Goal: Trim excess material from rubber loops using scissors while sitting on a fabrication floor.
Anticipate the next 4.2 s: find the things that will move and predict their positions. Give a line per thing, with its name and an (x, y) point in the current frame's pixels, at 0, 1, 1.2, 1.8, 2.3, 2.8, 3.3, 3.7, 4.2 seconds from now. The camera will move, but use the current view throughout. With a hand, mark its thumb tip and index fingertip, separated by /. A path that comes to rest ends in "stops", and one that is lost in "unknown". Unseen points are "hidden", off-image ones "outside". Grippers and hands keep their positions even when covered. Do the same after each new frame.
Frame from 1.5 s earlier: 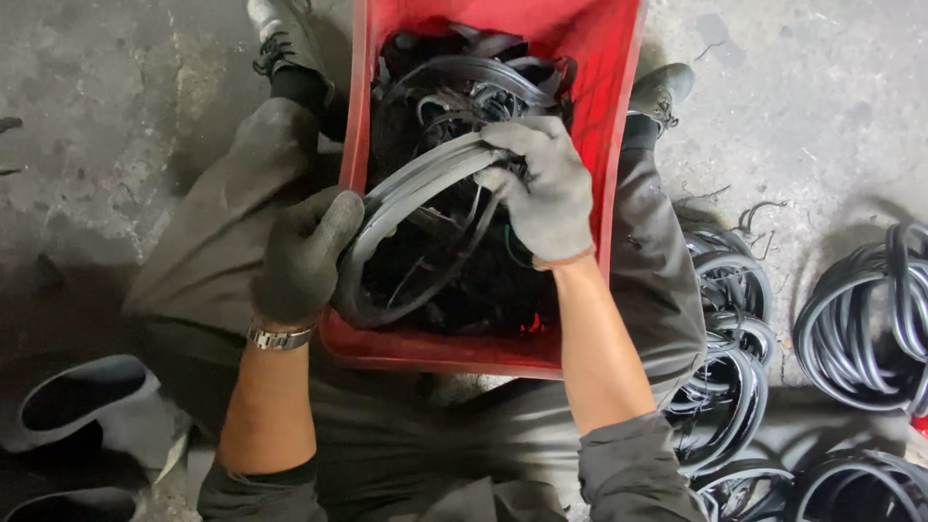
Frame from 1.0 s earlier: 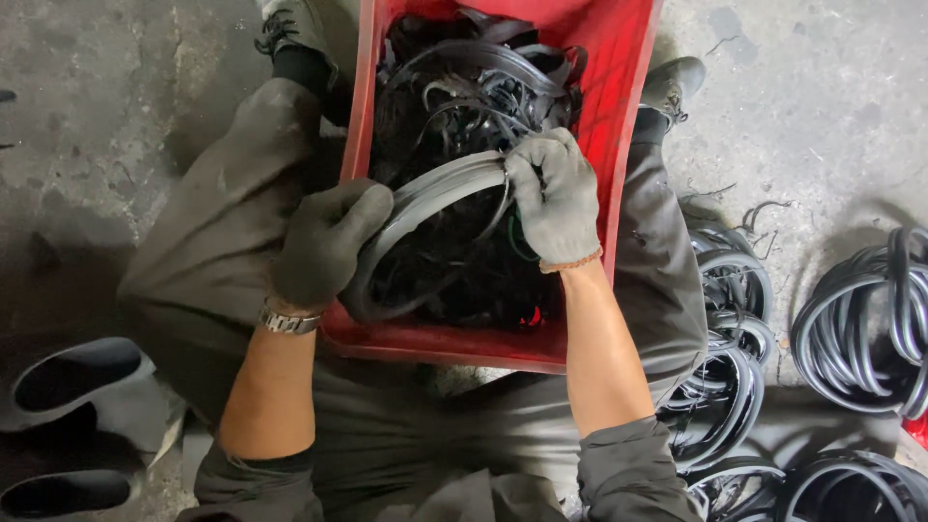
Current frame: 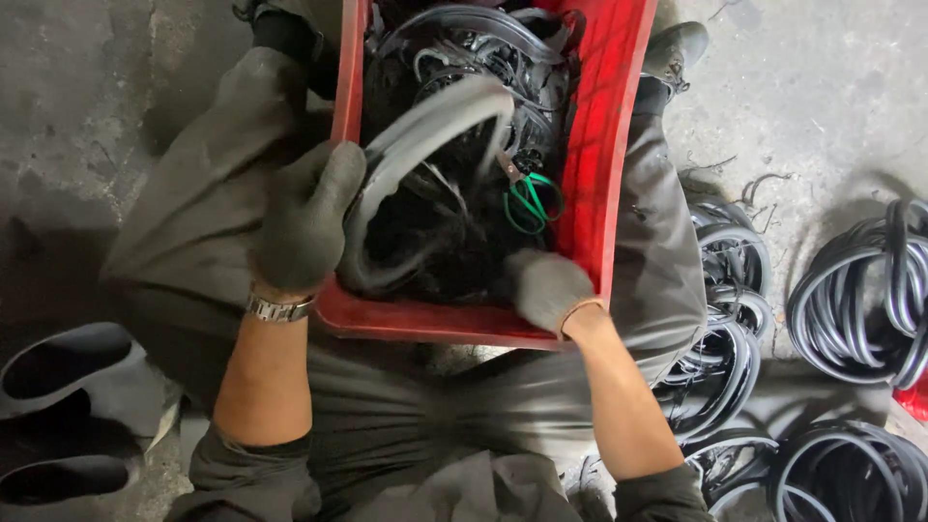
grey-black rubber loop: (428, 171) (471, 161) (458, 173) (456, 165) (455, 169) (457, 170) (454, 110) (447, 125) (469, 155)
left hand: (352, 153)/(366, 195) (419, 133)/(423, 155) (390, 110)/(404, 140) (393, 113)/(409, 149) (403, 134)/(411, 128) (403, 123)/(416, 132) (401, 88)/(400, 79) (413, 81)/(413, 63) (478, 72)/(482, 102)
right hand: (503, 287)/(506, 274) (415, 260)/(405, 254) (450, 299)/(436, 290) (430, 226)/(436, 191) (395, 195)/(392, 178) (402, 239)/(407, 229) (498, 294)/(492, 288) (449, 257)/(448, 230) (413, 272)/(397, 262)

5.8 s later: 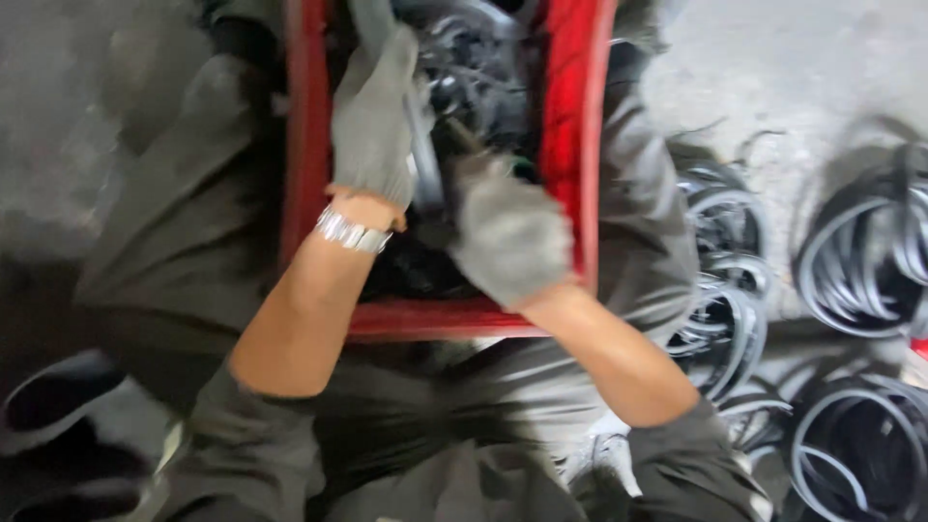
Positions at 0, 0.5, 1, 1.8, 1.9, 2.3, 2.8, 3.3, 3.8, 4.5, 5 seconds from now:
grey-black rubber loop: (406, 109) (414, 126) (428, 154) (418, 111) (422, 116) (436, 112) (366, 114) (366, 135) (441, 144) (442, 146) (357, 154)
right hand: (460, 224)/(479, 185) (415, 240)/(430, 239) (489, 287)/(480, 266) (433, 208)/(467, 201) (438, 191)/(470, 195) (472, 222)/(482, 217) (515, 259)/(520, 242) (452, 252)/(452, 238) (461, 267)/(466, 274) (444, 257)/(450, 256) (472, 258)/(477, 254)

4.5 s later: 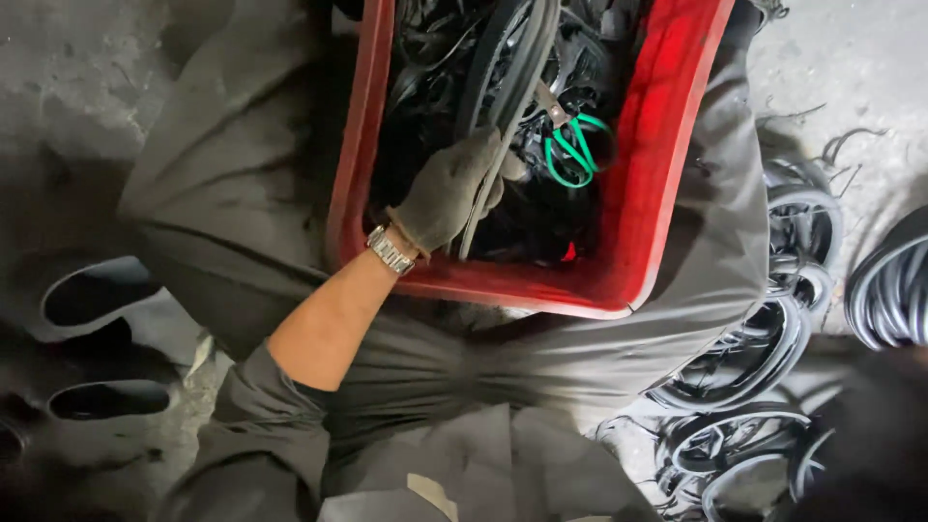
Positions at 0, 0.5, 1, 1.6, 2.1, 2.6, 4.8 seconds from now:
grey-black rubber loop: (508, 101) (417, 98) (416, 99) (418, 101) (413, 97) (411, 96) (502, 135)
green-handled scissors: (563, 130) (563, 130) (563, 130) (563, 130) (554, 131) (607, 137) (538, 387)
left hand: (489, 133)/(511, 174) (369, 71)/(421, 108) (355, 60)/(414, 113) (352, 57)/(410, 103) (352, 54)/(412, 101) (360, 66)/(416, 106) (442, 64)/(503, 94)
right hand: (490, 227)/(495, 227) (518, 232)/(522, 228) (668, 192)/(670, 172) (507, 268)/(498, 241) (563, 124)/(569, 119) (603, 101)/(618, 114) (525, 446)/(550, 424)

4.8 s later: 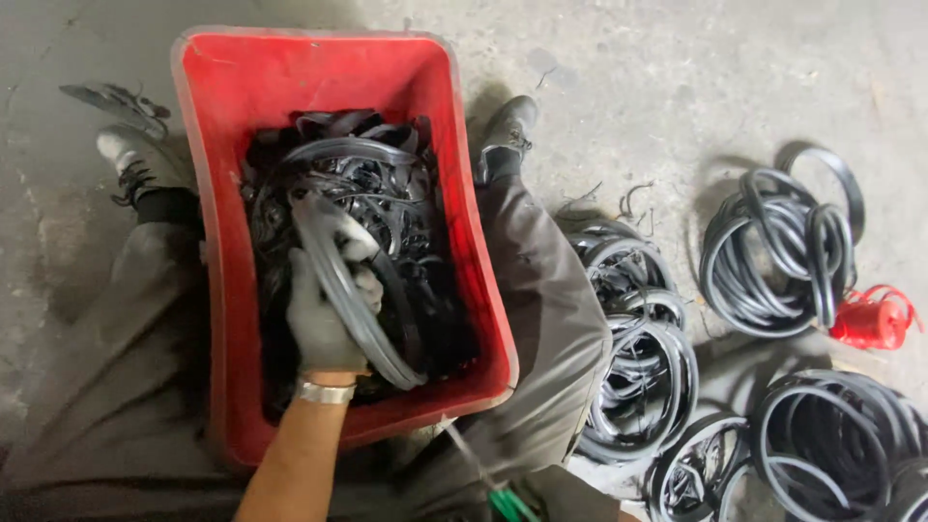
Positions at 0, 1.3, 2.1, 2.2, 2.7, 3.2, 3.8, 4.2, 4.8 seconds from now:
grey-black rubber loop: (355, 287) (363, 269) (362, 280) (362, 280) (360, 283) (362, 273) stops
green-handled scissors: (490, 483) (438, 372) (441, 361) (443, 358) (446, 372) (450, 368) (445, 357) (437, 351) (422, 341)
left hand: (292, 259)/(344, 262) (344, 269)/(394, 243) (338, 265)/(387, 242) (339, 266)/(389, 248) (314, 255)/(371, 242) (326, 253)/(380, 256) (338, 250)/(381, 240) (331, 249)/(374, 239) (337, 249)/(385, 258)
right hand: outside/(512, 515) (437, 406)/(465, 366) (444, 390)/(466, 364) (447, 388)/(467, 362) (455, 402)/(469, 377) (457, 400)/(474, 379) (449, 387)/(471, 364) (442, 380)/(463, 357) (428, 369)/(450, 349)

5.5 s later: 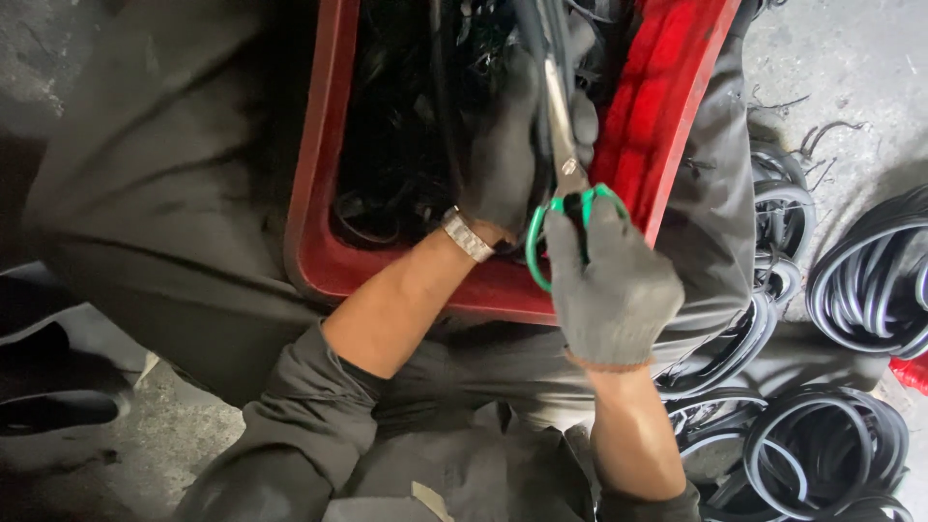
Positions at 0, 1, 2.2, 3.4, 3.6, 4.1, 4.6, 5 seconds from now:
grey-black rubber loop: (515, 80) (543, 87) (540, 75) (539, 77) (548, 77) (545, 80) (536, 82) (538, 74)
green-handled scissors: (570, 177) (656, 214) (553, 208) (575, 225) (576, 233) (572, 229) (564, 209) (568, 184)
left hand: (517, 64)/(586, 51) outside (508, 2)/(581, 59) outside/(585, 27) (525, 1)/(596, 54) (531, 32)/(569, 68) (526, 11)/(587, 63) (534, 26)/(598, 17)
right hand: (553, 212)/(590, 202) (665, 251)/(592, 237) (523, 242)/(577, 227) (557, 248)/(586, 237) (561, 257)/(584, 256) (552, 253)/(589, 246) (542, 235)/(579, 236) (548, 212)/(580, 217)

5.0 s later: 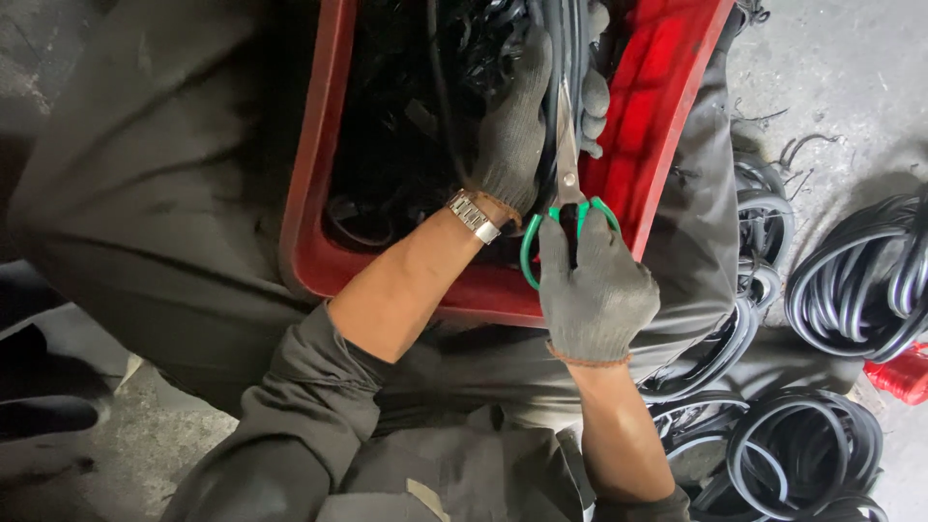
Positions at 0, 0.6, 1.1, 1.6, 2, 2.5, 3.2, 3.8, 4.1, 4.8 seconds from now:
grey-black rubber loop: (539, 80) (537, 89) (560, 69) (569, 82) (563, 77) (557, 79) (555, 79) (562, 81) (563, 78) (561, 86)
green-handled scissors: (568, 188) (641, 141) (599, 233) (568, 251) (564, 234) (563, 218) (562, 214) (573, 195) (578, 201) (567, 247)
left hand: (538, 33)/(598, 26) (524, 40)/(581, 53) outside/(629, 20) (568, 22)/(627, 9) (559, 25)/(611, 67) (557, 22)/(599, 64) (545, 9)/(594, 42) (558, 27)/(610, 43) (568, 40)/(624, 38) (560, 29)/(620, 3)
right hand: (548, 216)/(580, 221) (644, 165)/(626, 173) (602, 264)/(579, 248) (550, 275)/(578, 268) (544, 255)/(576, 248) (540, 242)/(575, 238) (542, 242)/(588, 218) (546, 223)/(588, 215) (556, 227)/(587, 233) (549, 270)/(578, 264)

